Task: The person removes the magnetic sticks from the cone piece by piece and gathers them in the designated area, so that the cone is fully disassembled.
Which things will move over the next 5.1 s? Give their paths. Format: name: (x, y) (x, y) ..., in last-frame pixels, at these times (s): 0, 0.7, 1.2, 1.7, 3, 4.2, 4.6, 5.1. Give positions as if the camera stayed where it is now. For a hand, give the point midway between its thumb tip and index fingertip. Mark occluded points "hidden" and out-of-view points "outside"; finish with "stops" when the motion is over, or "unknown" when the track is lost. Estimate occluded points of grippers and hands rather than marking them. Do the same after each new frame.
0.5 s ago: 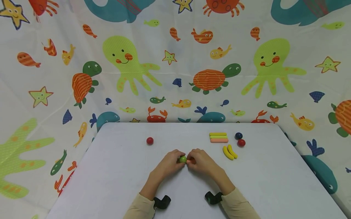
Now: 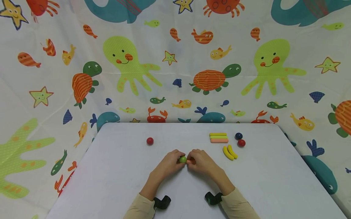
green magnetic ball: (183, 160) (181, 159) (180, 158) (173, 153) (154, 151) (152, 154) (151, 153) (151, 150)
peach magnetic stick: (189, 162) (191, 161) (191, 161) (191, 162) (194, 165) (196, 165) (205, 157) (213, 152)
left hand: (182, 161) (180, 160) (179, 159) (171, 153) (151, 152) (149, 154) (148, 153) (148, 149)
right hand: (185, 163) (187, 162) (187, 162) (187, 163) (190, 167) (192, 166) (201, 158) (210, 154)

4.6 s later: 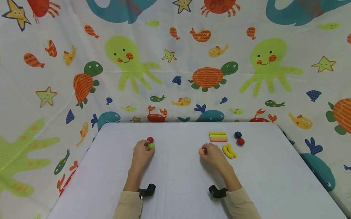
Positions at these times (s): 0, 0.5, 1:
peach magnetic stick: (202, 151) (209, 147) (211, 147)
right hand: (198, 153) (207, 149) (208, 148)

